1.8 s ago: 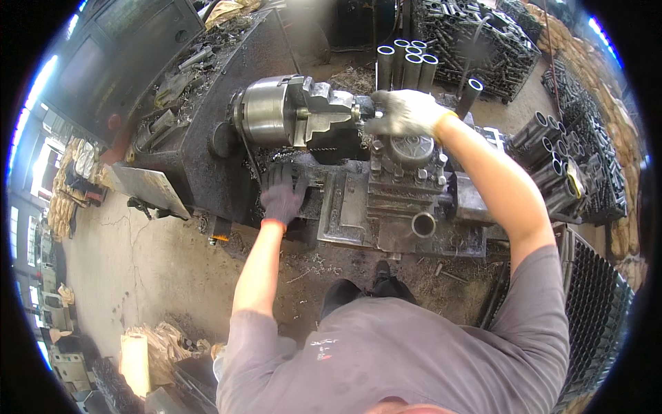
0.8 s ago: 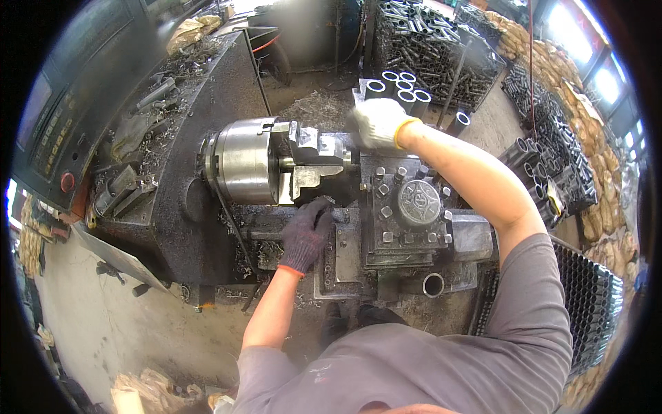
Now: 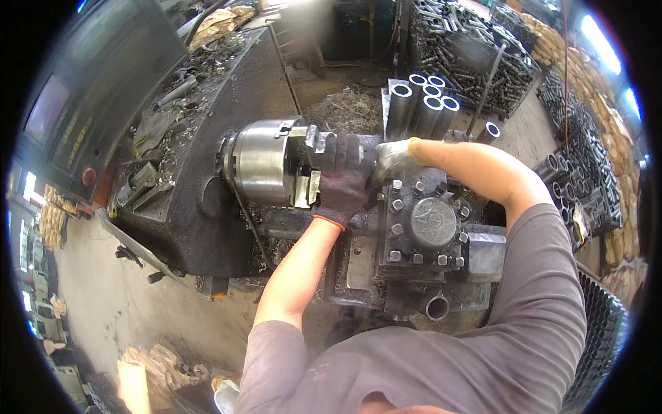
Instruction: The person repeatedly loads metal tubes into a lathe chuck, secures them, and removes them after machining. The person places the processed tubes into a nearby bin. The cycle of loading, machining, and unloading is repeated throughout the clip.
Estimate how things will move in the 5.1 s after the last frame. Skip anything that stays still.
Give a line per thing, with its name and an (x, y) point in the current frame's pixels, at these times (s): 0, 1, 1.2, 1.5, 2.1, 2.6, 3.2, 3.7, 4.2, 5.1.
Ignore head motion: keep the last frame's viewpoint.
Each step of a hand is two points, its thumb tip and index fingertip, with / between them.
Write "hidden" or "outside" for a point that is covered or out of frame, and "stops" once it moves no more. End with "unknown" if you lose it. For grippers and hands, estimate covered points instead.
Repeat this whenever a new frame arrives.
steel tube: hidden (397, 168) (395, 167) (401, 168) (403, 167) (397, 168) (402, 168) (389, 170) (407, 175) (428, 180)
steel tube: (430, 305) (430, 305) (430, 305) (430, 305) (430, 305) (430, 305) (430, 305) (430, 305) (430, 305) (411, 131)
left hand: (371, 177)/(371, 153) (375, 169)/(378, 152) (372, 157)/(369, 140) (377, 164)/(375, 148) (380, 161)/(379, 155) (372, 170)/(374, 152) (376, 165)/(376, 156) (373, 169)/(369, 165) (363, 177)/(363, 147) (350, 221)/(343, 197)
right hand: (395, 176)/(393, 172) (409, 183)/(409, 176) (406, 183)/(407, 175) (412, 179)/(404, 159) (413, 180)/(399, 167) (411, 183)/(401, 165) (419, 178)/(401, 162) (406, 188)/(399, 183) (432, 178)/(428, 170) (446, 176)/(444, 147)

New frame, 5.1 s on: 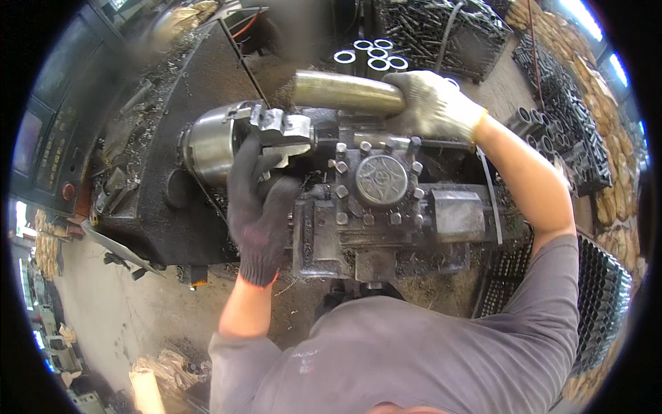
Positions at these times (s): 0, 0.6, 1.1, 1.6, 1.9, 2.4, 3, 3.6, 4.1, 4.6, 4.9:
steel tube: (380, 141) (380, 141) (380, 141) (469, 101) (505, 245) (338, 345) outside outside outside stops
steel tube: (350, 93) (347, 140) (320, 132) (320, 132) (320, 132) hidden hidden hidden hidden hidden hidden
left hand: (287, 188)/(281, 167) (186, 293)/(202, 297) (189, 290)/(202, 288) (100, 165)/(81, 159) (124, 173)/(103, 156) (310, 348)/(303, 345) (369, 411)/(371, 411) outside/(445, 410) outside outside outside
right hand: (391, 133)/(387, 104) (371, 152)/(369, 139) (367, 139)/(358, 120) (455, 110)/(469, 92) (496, 225)/(499, 210) (367, 317)/(356, 289) outside/(222, 411) outside outside outside outside

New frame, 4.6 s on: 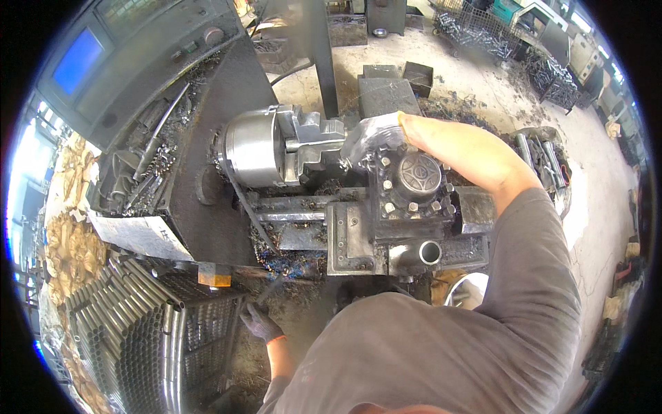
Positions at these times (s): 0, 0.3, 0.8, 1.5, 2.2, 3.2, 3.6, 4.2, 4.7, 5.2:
steel tube: (416, 255) (416, 255) (416, 255) (416, 255) (416, 255) (371, 142) (345, 142) (345, 138) (345, 138) hidden
steel tube: (333, 142) (333, 142) (351, 142) (374, 143) (468, 300) hidden hidden hidden hidden hidden
clump of metal shavings: (354, 160) (398, 80) hidden hidden hidden hidden hidden hidden hidden hidden
left hand: (246, 303)/(247, 300) (264, 298)/(262, 295) (343, 177)/(340, 143) (354, 155)/(352, 124) (352, 147)/(348, 121) (211, 301)/(217, 290) (211, 290)/(218, 284) (198, 246)/(179, 233) (207, 76)/(175, 59) (303, 374)/(304, 375)
right hand: (353, 160)/(342, 157) (404, 102)/(396, 94) (355, 155)/(361, 143) (397, 150)/(393, 144) (501, 270)/(505, 270) (399, 149)/(394, 143) (338, 130)/(331, 116) (533, 216)/(541, 215) (466, 299)/(471, 296) (409, 272)/(410, 267)

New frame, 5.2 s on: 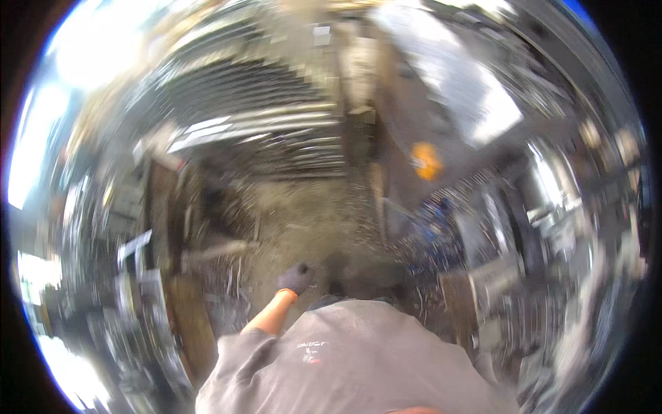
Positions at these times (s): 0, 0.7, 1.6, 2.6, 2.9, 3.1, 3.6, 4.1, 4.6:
steel tube: hidden hidden hidden (231, 51) (226, 53) (210, 91) (139, 275) (154, 376) (162, 368)
steel tube: hidden hidden hidden (241, 45) (233, 47) (215, 88) (149, 253) (154, 334) (136, 343)
left hand: (313, 269)/(307, 269) (280, 361)/(283, 362) outside (229, 307)/(227, 301) (208, 247)/(211, 246) (193, 186)/(200, 180) (150, 263)/(144, 262) (156, 364)/(151, 366) (157, 386)/(144, 388)
right hand: (434, 329)/(437, 327) (317, 216)/(320, 216) (293, 217)/(296, 216) (232, 64)/(244, 50) (225, 61)/(236, 60) (217, 109)/(226, 96) (168, 265)/(157, 258) (167, 342)/(157, 333) (113, 344)/(110, 345)

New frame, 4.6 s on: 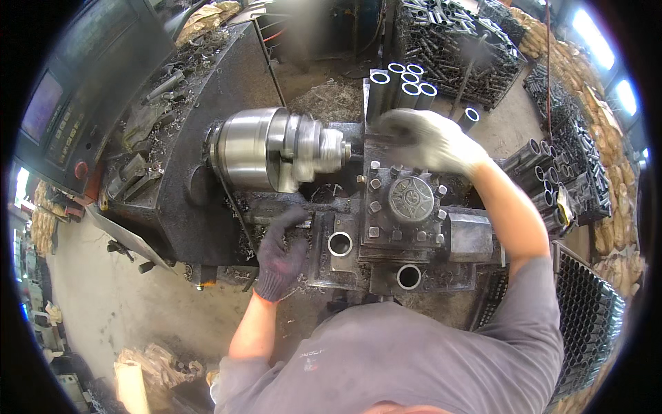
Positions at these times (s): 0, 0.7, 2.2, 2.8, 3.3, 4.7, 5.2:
steel tube: (344, 150) (371, 151) hidden (405, 151) (538, 170) outside outside
steel tube: (340, 246) (340, 246) (363, 155) (349, 148) (349, 148) hidden hidden
left hand: (308, 239)/(303, 206) (348, 142)/(347, 128) (192, 296)/(207, 296) (180, 286)/(176, 286) (119, 133)/(99, 126) outside outside
right hand: (400, 161)/(392, 139) (400, 161)/(390, 158) (379, 170)/(375, 151) (421, 159)/(419, 145) (535, 165)/(540, 143) outside outside

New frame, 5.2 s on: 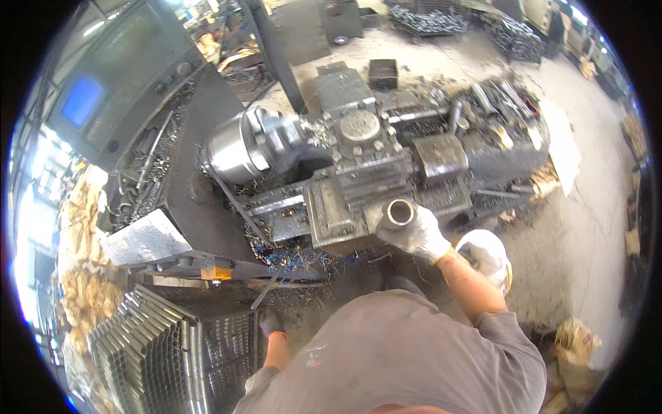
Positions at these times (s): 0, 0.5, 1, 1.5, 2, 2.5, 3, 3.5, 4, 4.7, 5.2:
steel tube: (307, 130) (307, 130) (307, 130) (307, 130) (329, 117) (352, 105) (489, 251) hidden hidden hidden hidden
steel tube: (397, 217) (386, 201) (386, 201) (386, 201) (386, 201) (386, 201) (386, 201) (367, 184) (328, 122) (291, 122) (291, 122)
left hand: (268, 305)/(272, 306) (219, 292)/(213, 294) (260, 296)/(263, 295) (280, 243)/(266, 234) (318, 141)/(310, 111) (316, 140)/(306, 117) (311, 131)/(301, 108) (293, 152)/(281, 128) (218, 294)/(227, 287) (213, 288)/(212, 292) (183, 103)/(157, 94)
right hand: (381, 233)/(391, 207) (407, 190)/(400, 173) (325, 146)/(317, 143) (366, 70)/(363, 65) (323, 136)/(331, 127) (372, 117)/(375, 111) (489, 242)/(494, 245) (373, 191)/(369, 171) (364, 117)/(362, 115) (343, 99)/(327, 81) (383, 184)/(370, 173)

